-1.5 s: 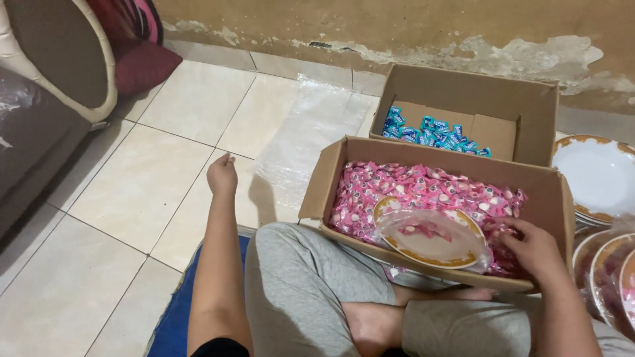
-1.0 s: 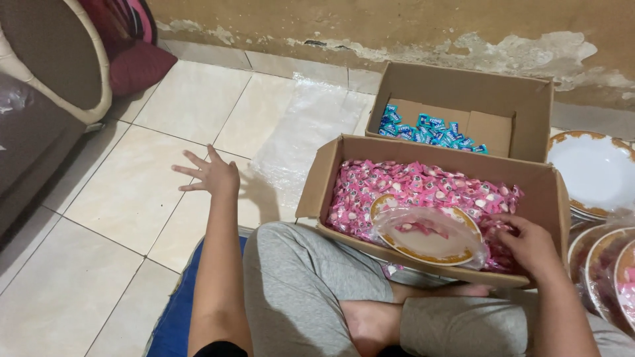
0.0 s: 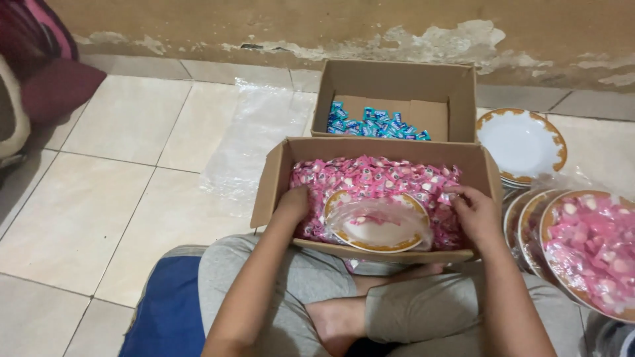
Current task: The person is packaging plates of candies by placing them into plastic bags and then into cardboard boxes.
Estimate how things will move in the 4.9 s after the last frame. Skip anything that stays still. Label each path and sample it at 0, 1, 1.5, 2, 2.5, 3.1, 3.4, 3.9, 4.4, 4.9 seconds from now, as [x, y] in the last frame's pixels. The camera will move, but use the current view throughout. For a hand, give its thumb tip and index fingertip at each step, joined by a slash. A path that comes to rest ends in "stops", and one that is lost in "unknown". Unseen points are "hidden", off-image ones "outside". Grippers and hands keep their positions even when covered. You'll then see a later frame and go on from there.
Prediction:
left hand: [312, 204]/[310, 193] [312, 188]/[314, 172] [316, 190]/[317, 177] [319, 189]/[318, 179] [380, 243]/[384, 223] [320, 212]/[325, 204] [314, 195]/[322, 185] [310, 185]/[317, 180] [316, 182]/[322, 185] [312, 193]/[322, 180]
right hand: [450, 197]/[447, 188] [425, 231]/[421, 214] [429, 242]/[427, 236] [439, 215]/[437, 206] [437, 216]/[435, 207] [436, 210]/[441, 206] [441, 208]/[439, 204] [392, 226]/[389, 206] [437, 215]/[430, 198] [438, 211]/[438, 197]

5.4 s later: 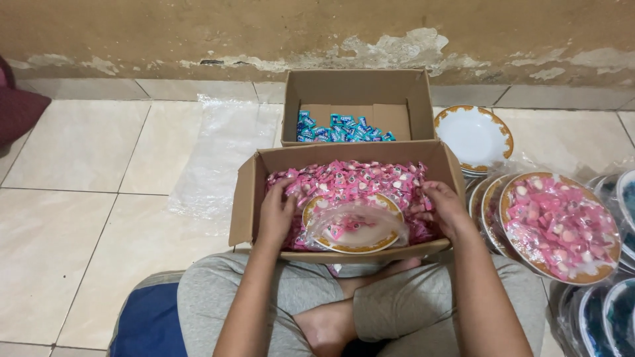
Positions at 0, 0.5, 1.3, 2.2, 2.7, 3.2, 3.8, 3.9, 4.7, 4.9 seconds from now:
handful of pink candies: [425, 205] [424, 202] [417, 196] [331, 237] hidden hidden hidden hidden hidden hidden
left hand: [298, 199]/[296, 182] [301, 195]/[305, 184] [284, 202]/[286, 200] [291, 202]/[293, 200] [292, 204]/[293, 201] [292, 205]/[293, 202] [293, 206]/[294, 203] [293, 206]/[294, 203] [337, 216]/[345, 205] [298, 215]/[298, 202]
right hand: [425, 186]/[422, 185] [422, 192]/[418, 186] [414, 194]/[415, 180] [325, 244]/[328, 233] [413, 206]/[409, 194] [418, 218]/[412, 216] [410, 231]/[409, 228] [409, 227]/[410, 225] [411, 203]/[406, 197] [410, 205]/[405, 197]

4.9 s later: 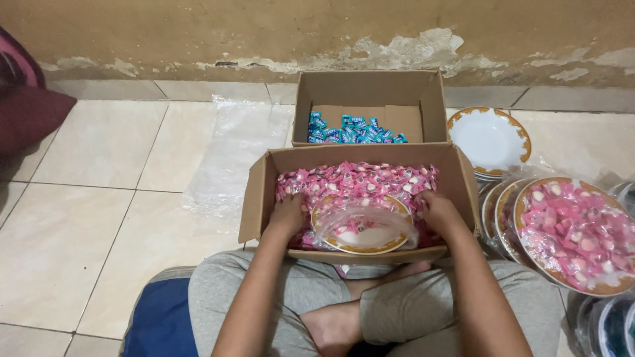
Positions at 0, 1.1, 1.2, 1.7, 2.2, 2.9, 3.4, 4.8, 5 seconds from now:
left hand: [307, 215]/[307, 202] [308, 217]/[306, 210] [308, 217]/[306, 210] [306, 216]/[305, 211] [304, 217]/[304, 211] [333, 215]/[335, 195] [315, 198]/[318, 186] [307, 211]/[306, 207] [308, 212]/[307, 207]
right hand: [420, 207]/[415, 199] [382, 230]/[375, 217] [373, 236]/[365, 219] [407, 239]/[403, 218] [423, 207]/[421, 189] [429, 203]/[423, 191] [431, 203]/[423, 190] [362, 238]/[358, 234] [416, 196]/[414, 191]

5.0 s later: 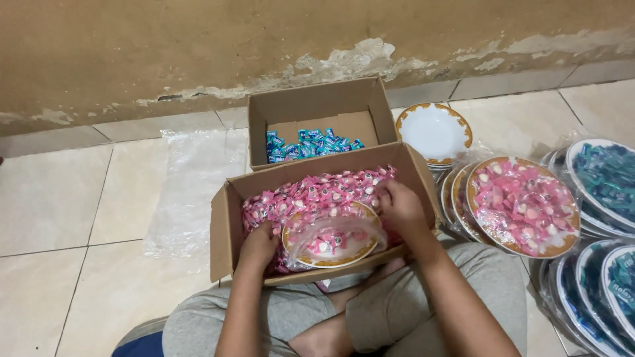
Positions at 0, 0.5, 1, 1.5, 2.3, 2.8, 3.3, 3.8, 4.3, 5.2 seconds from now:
left hand: [277, 235]/[276, 229] [276, 234]/[275, 229] [304, 239]/[303, 217] [294, 216]/[298, 208] [268, 244]/[275, 237] [270, 235]/[267, 235] [269, 225]/[263, 225] [272, 231]/[268, 225] [278, 220]/[274, 205] [278, 218]/[282, 205]
right hand: [378, 199]/[376, 195] [386, 234]/[383, 235] [393, 205]/[393, 206] [390, 200]/[389, 197] [389, 196]/[388, 189] [347, 245]/[344, 238] [352, 213]/[351, 219] [385, 239]/[378, 229] [387, 221]/[386, 219] [380, 221]/[377, 218]

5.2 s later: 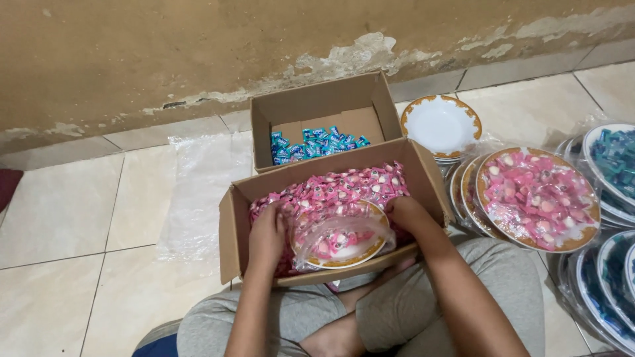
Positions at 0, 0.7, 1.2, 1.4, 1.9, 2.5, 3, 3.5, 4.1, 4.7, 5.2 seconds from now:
left hand: [283, 222]/[286, 208] [272, 247]/[275, 240] [271, 233]/[268, 223] [276, 231]/[272, 220] [282, 232]/[279, 219] [275, 230]/[274, 215] [313, 243]/[317, 222] [283, 227]/[280, 210] [277, 223]/[268, 217] [274, 220]/[272, 218] [274, 218]/[271, 216]
right hand: [387, 219]/[385, 216] [396, 200]/[391, 196] [346, 241]/[335, 235] [335, 250]/[323, 241] [388, 205]/[383, 191] [397, 199]/[391, 188] [399, 197]/[394, 182] [397, 194]/[392, 179] [397, 193]/[391, 175] [337, 259]/[328, 248] [334, 261]/[338, 252]

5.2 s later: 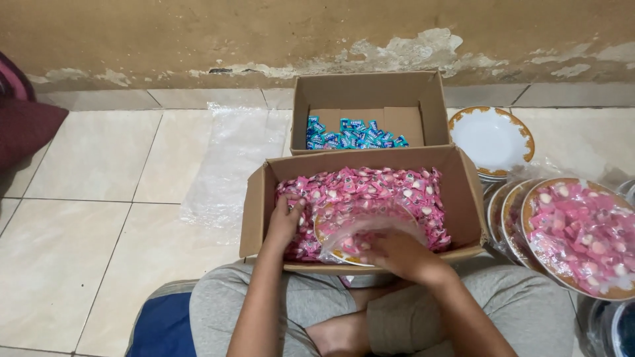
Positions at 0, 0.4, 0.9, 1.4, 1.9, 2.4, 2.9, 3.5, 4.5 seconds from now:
left hand: [305, 201]/[301, 198] [304, 212]/[295, 193] [302, 211]/[295, 193] [305, 210]/[293, 187] [299, 210]/[295, 191] [303, 204]/[291, 184] [363, 253]/[375, 228] [305, 244]/[311, 236] [305, 213]/[297, 218]
right hand: [362, 256]/[365, 248] [429, 212]/[420, 203] [424, 222]/[424, 211] [424, 215]/[425, 210] [426, 213]/[425, 201] [425, 214]/[423, 201] [425, 216]/[423, 202] [424, 215]/[422, 201] [425, 203]/[427, 184]

